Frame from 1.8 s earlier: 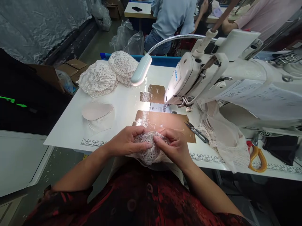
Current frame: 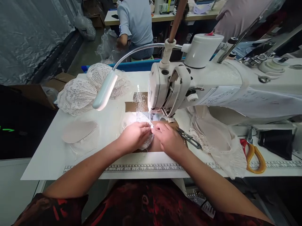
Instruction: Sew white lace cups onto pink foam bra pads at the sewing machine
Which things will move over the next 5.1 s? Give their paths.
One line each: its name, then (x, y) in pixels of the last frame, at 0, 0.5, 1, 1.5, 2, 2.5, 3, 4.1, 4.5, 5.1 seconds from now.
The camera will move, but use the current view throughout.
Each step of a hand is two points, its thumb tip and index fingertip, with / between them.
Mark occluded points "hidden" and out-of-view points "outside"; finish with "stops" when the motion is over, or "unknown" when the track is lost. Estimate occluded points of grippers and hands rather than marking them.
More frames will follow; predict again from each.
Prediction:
white lace bra cup with pink foam pad: (137, 127) (136, 119) (136, 117) (139, 138) (143, 145) (141, 139) (137, 132) (147, 127) (145, 131) (137, 135)
left hand: (152, 134)/(154, 134) (150, 124)/(153, 123) (147, 121)/(151, 117) (135, 144)/(146, 146) (149, 135)/(153, 129) (147, 131)/(152, 122) (147, 141)/(155, 138) unknown
right hand: (158, 134)/(152, 132) (159, 128)/(151, 122) (160, 129)/(151, 123) (158, 130)/(151, 127) (158, 132)/(152, 128) (159, 128)/(153, 126) (159, 128)/(154, 127) (155, 131)/(158, 133) (160, 130)/(162, 134) (160, 139)/(153, 134)

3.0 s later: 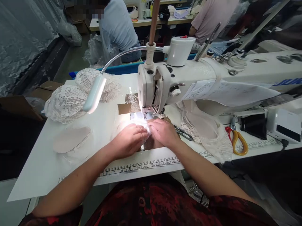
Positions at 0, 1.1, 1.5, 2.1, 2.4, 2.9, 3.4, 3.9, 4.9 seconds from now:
white lace bra cup with pink foam pad: (132, 133) (142, 126) (140, 130) (133, 135) (134, 133) (132, 131) (131, 131) (131, 132) (131, 125)
right hand: (153, 126)/(149, 126) (149, 129)/(153, 131) (154, 128)/(157, 131) (156, 136)/(149, 133) (157, 140)/(148, 138) (158, 139)/(149, 138) (159, 137)/(149, 135) (157, 138)/(150, 136) (154, 131)/(149, 131)

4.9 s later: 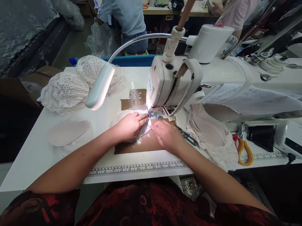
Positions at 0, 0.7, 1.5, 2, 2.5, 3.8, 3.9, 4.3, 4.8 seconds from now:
white lace bra cup with pink foam pad: (134, 122) (130, 113) (138, 134) (137, 134) (137, 133) (134, 117) stops
left hand: (140, 126)/(149, 118) (140, 121)/(148, 118) (144, 127)/(140, 126) (141, 127)/(137, 129) (143, 126)/(150, 121) (144, 124)/(148, 118) (143, 126)/(148, 121) (143, 130)/(147, 126) (143, 125)/(140, 128)
right hand: (157, 131)/(152, 130) (155, 125)/(148, 119) (158, 126)/(150, 123) (159, 126)/(151, 123) (156, 126)/(150, 123) (155, 125)/(148, 119) (156, 125)/(149, 120) (157, 127)/(149, 122) (157, 127)/(150, 125)

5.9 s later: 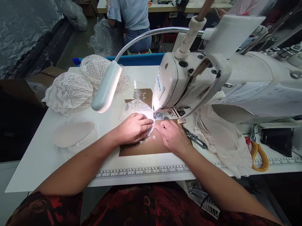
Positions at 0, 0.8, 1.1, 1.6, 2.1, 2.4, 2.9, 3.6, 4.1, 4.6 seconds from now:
left hand: (150, 132)/(154, 127) (148, 133)/(152, 131) (148, 132)/(151, 131) (150, 132)/(152, 132) (151, 129)/(155, 126) (151, 127)/(155, 122) (148, 131)/(153, 121) (145, 129)/(147, 126) (150, 128)/(142, 127) (150, 128)/(151, 126)
right hand: (164, 131)/(154, 127) (162, 133)/(152, 131) (163, 135)/(153, 132) (163, 134)/(153, 132) (161, 133)/(155, 133) (163, 130)/(155, 128) (163, 125)/(157, 119) (155, 122)/(155, 123) (161, 128)/(153, 125) (161, 128)/(154, 122)

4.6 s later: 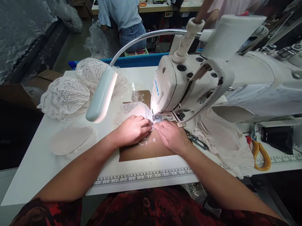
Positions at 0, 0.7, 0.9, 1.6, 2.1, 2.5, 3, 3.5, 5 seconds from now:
white lace bra cup with pink foam pad: (137, 113) (136, 112) (136, 109) (128, 113) (120, 107) stops
pink foam bra pad with white lace: (72, 142) (72, 142) (72, 142) (72, 142) (97, 160) (150, 145) (150, 142) (149, 143) (139, 139)
left hand: (150, 131)/(151, 129) (150, 128)/(153, 123) (148, 125)/(151, 118) (128, 120)/(127, 108) (87, 151)/(83, 153) (147, 134)/(149, 127) (149, 122)/(150, 119) (152, 136)/(154, 125) (150, 139)/(154, 131)
right hand: (161, 130)/(153, 125) (161, 129)/(153, 123) (161, 129)/(153, 124) (160, 129)/(154, 125) (160, 129)/(153, 126) (159, 138)/(159, 142) (158, 133)/(155, 129) (158, 133)/(155, 126) (162, 131)/(154, 129)

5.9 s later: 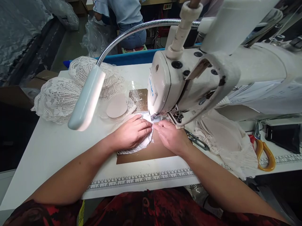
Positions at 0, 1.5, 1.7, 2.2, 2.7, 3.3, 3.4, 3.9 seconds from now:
pink foam bra pad with white lace: (136, 135) (136, 124) (137, 123) (136, 123) stops
left hand: (147, 135)/(155, 131) (145, 128)/(151, 120) (145, 134)/(151, 126) (144, 135)/(151, 131) (145, 133)/(153, 126) (149, 135)/(152, 121) (149, 135)/(152, 121) (147, 135)/(152, 125)
right hand: (161, 130)/(152, 127) (159, 129)/(152, 124) (159, 129)/(152, 124) (159, 131)/(150, 127) (161, 130)/(152, 127) (161, 132)/(153, 130) (161, 135)/(153, 132) (160, 139)/(153, 137)

